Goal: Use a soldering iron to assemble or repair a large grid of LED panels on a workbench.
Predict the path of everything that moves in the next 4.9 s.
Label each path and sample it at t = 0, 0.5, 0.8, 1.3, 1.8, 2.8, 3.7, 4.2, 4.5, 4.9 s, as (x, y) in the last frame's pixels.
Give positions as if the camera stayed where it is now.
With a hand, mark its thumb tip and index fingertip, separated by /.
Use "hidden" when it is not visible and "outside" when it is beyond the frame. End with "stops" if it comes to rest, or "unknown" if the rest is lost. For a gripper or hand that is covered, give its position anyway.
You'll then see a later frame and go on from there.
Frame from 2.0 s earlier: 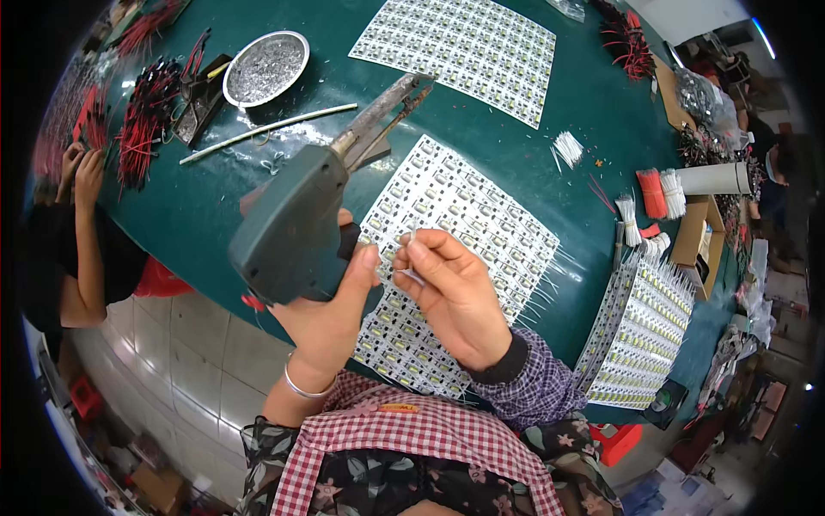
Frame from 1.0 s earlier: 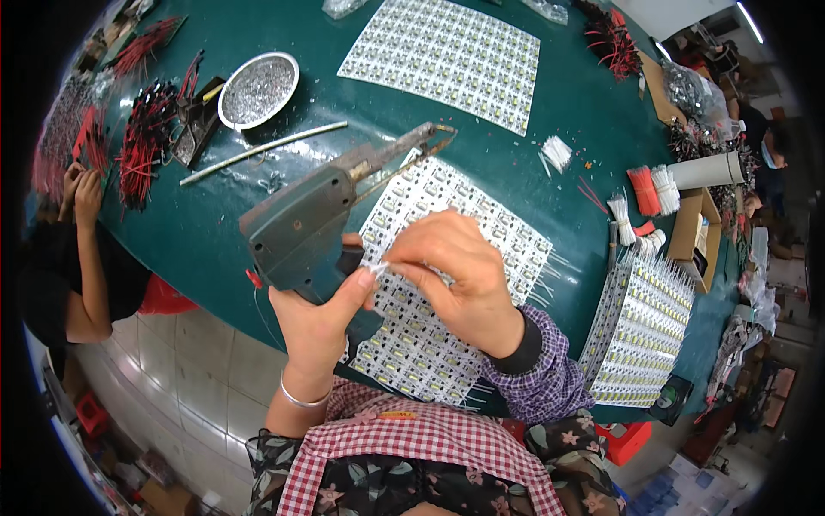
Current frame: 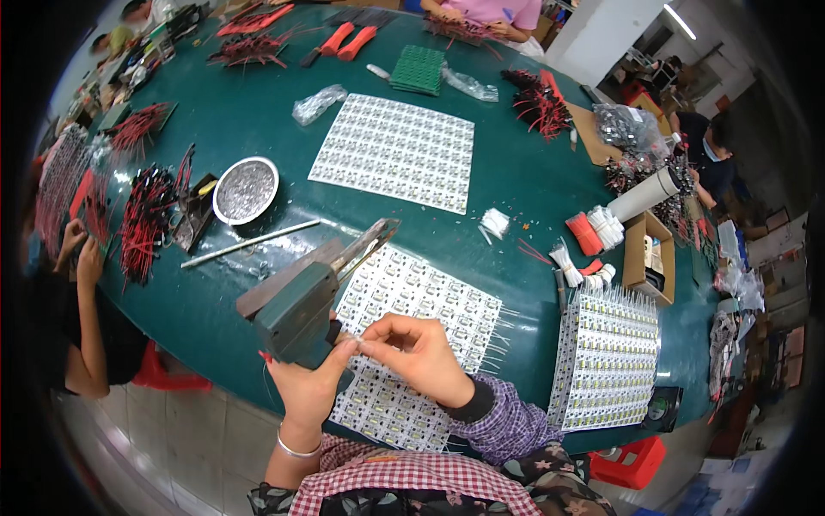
dark green soldering gun: (312, 294) (319, 288) (320, 285) (301, 304) (403, 352) (337, 333) (337, 328) (326, 332) (322, 336) (332, 335)
small bunch of short white wires: (358, 342) (365, 336) (364, 334) (364, 333) (372, 330) (401, 287) stops
left hand: (354, 340)/(326, 312) (358, 337)/(335, 308) (356, 336)/(331, 303) (330, 331)/(314, 311) (377, 367)/(371, 338) (350, 362)/(338, 350) (349, 359)/(337, 347) (339, 362)/(326, 347) (337, 365)/(322, 350) (343, 365)/(332, 353)
right hand: (364, 346)/(363, 341) (375, 337)/(366, 336) (373, 340)/(366, 337) (370, 336)/(359, 337) (379, 331)/(370, 332) (417, 296)/(412, 287) stops

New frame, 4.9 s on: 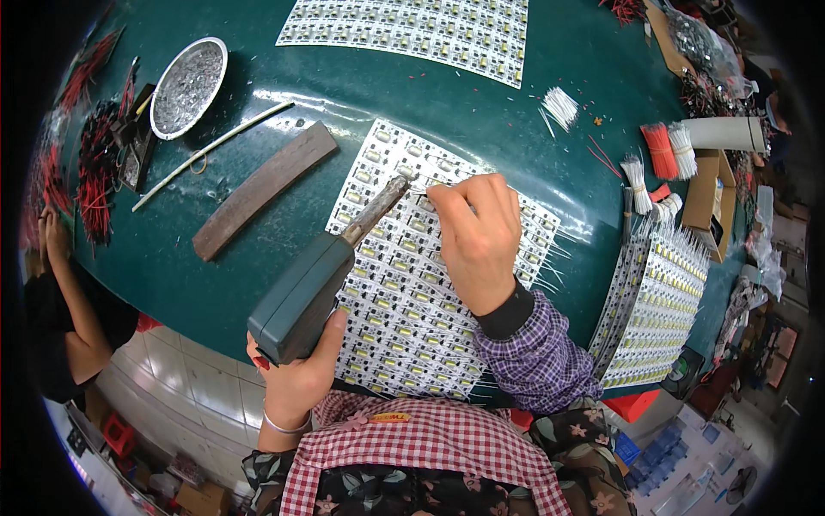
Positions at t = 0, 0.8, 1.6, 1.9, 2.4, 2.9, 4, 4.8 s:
dark green soldering gun: (320, 272) (299, 274) (313, 279) (321, 278) (313, 290) (320, 287) (325, 284) (313, 288)
left hand: (339, 315)/(322, 299) (326, 322)/(305, 293) (336, 322)/(320, 306) (340, 322)/(324, 306) (338, 335)/(318, 311) (339, 335)/(319, 307) (346, 327)/(331, 312) (339, 332)/(321, 312)

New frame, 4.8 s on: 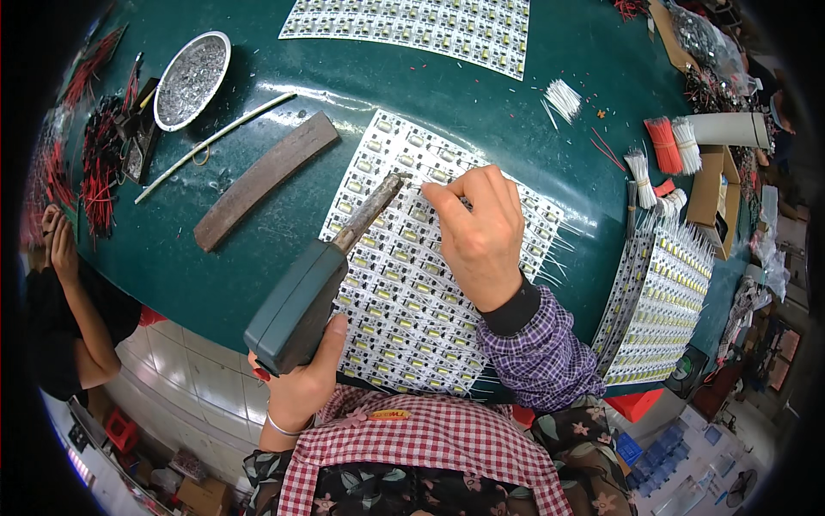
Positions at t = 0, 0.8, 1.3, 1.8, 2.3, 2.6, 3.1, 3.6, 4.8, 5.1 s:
dark green soldering gun: (314, 277) (317, 281) (329, 276) (330, 276) (320, 281) (315, 286) (312, 291) (326, 290) (329, 288) (307, 298)
small bunch of short white wires: (420, 188) (415, 198) (417, 196) (417, 194) (415, 195) (417, 196) (420, 202) stops
left hand: (340, 322)/(322, 301) (339, 321)/(324, 307) (346, 324)/(335, 311) (343, 319)/(333, 309) (337, 324)/(325, 311) (336, 328)/(322, 315) (335, 331)/(320, 318) (344, 334)/(333, 321) (349, 334)/(338, 325) (332, 340)/(316, 320)
right hand: (446, 206)/(436, 191) (440, 217)/(429, 202) (439, 216)/(430, 199) (438, 215)/(431, 197) (436, 216)/(430, 196) (436, 216)/(430, 197) (440, 220)/(434, 205) stops

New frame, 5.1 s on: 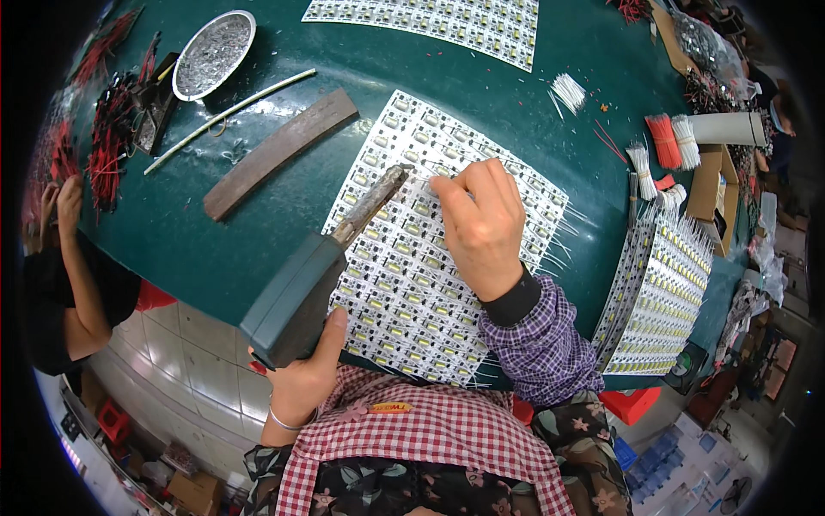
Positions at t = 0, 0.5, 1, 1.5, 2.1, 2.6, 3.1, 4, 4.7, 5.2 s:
dark green soldering gun: (313, 272) (253, 256) (307, 266) (324, 263) (330, 265) (312, 271) (331, 261) (305, 272) (321, 281) (331, 278)
small bunch of short white wires: (428, 182) (453, 191) (426, 192) (423, 192) (424, 192) (423, 192) (424, 191) (435, 197) (414, 197) (415, 197)
left hand: (337, 316)/(321, 295) (299, 309)/(277, 270) (336, 313)/(314, 286) (347, 317)/(337, 300) (349, 309)/(337, 299) (335, 312)/(318, 300) (346, 316)/(340, 301) (332, 313)/(312, 297) (339, 322)/(326, 310) (345, 319)/(332, 307)
right hand: (451, 200)/(443, 185) (468, 204)/(463, 198) (440, 199)/(441, 200) (437, 200)/(441, 204) (437, 201)/(439, 204) (438, 201)/(441, 206) (438, 199)/(442, 206) (447, 206)/(450, 207) (426, 202)/(431, 200) (428, 202)/(431, 201)

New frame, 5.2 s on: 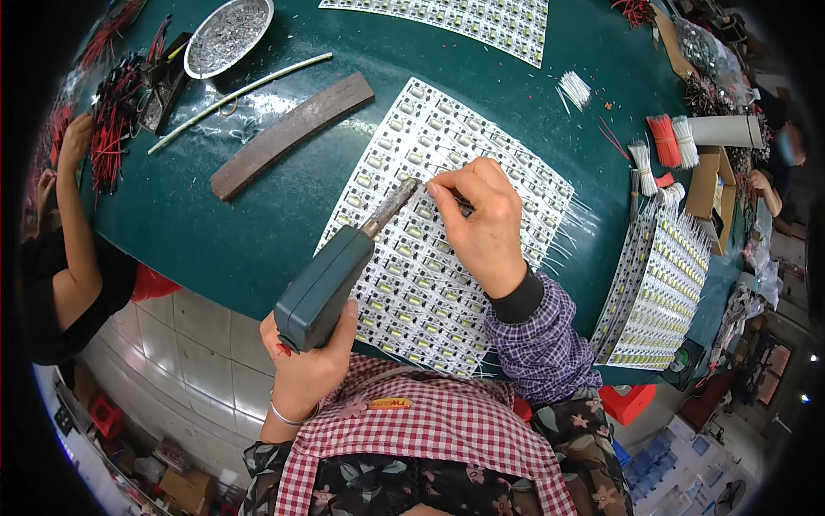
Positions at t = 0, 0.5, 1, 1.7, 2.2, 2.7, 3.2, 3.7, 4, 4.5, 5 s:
dark green soldering gun: (340, 262) (315, 268) (306, 251) (300, 265) (323, 271) (326, 268) (318, 271) (325, 268) (314, 273) (312, 278) (322, 283)
few short white wires: hidden hidden (564, 103) (444, 191) (424, 200) stops
left hand: (353, 304)/(340, 291) (339, 306)/(323, 289) (328, 295)/(310, 267) (327, 305)/(309, 278) (341, 311)/(327, 302) (344, 310)/(329, 300) (337, 313)/(319, 301) (341, 314)/(330, 301) (333, 315)/(313, 300) (332, 317)/(314, 303) (339, 324)/(325, 312)
right hand: (438, 189)/(442, 188) (437, 189)/(440, 188) (576, 115)/(579, 116) (455, 201)/(459, 194) (438, 210)/(438, 207) stops

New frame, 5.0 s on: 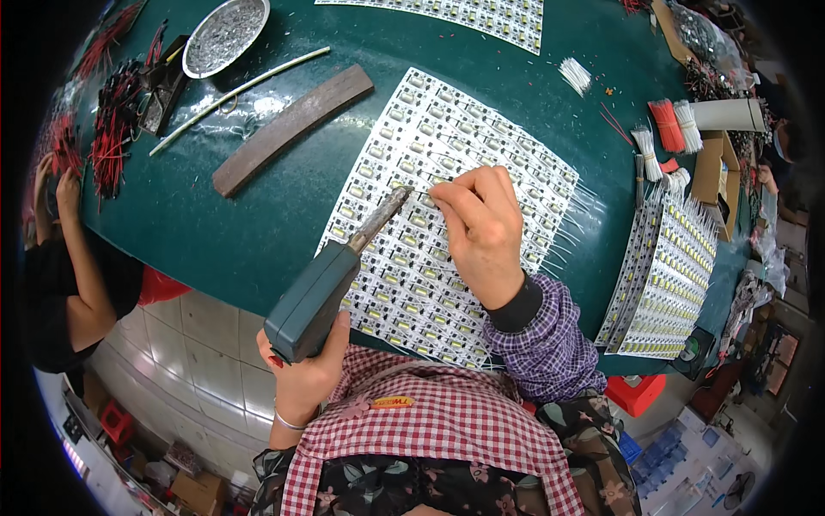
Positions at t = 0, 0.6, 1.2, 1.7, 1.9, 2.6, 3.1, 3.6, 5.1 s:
dark green soldering gun: (327, 276) (300, 292) (287, 269) (275, 277) (282, 282) (313, 288) (320, 286) (317, 286) (307, 299)
small bunch of short white wires: hidden hidden (576, 76) (570, 74) (572, 77) (419, 212) (417, 213) (416, 211) (414, 224)
left hand: (345, 317)/(331, 305) (329, 327)/(303, 303) (317, 306)/(292, 280) (311, 314)/(279, 283) (315, 315)/(285, 285) (335, 320)/(317, 307) (340, 321)/(323, 309) (338, 320)/(322, 310) (330, 330)/(311, 314)
right hand: (445, 200)/(443, 192) (444, 198)/(443, 193) (566, 121)/(565, 110) (575, 83)/(576, 85) (584, 88)/(587, 89) (436, 222)/(435, 212) (438, 222)/(435, 213) (437, 221)/(435, 215) (445, 231)/(438, 221)

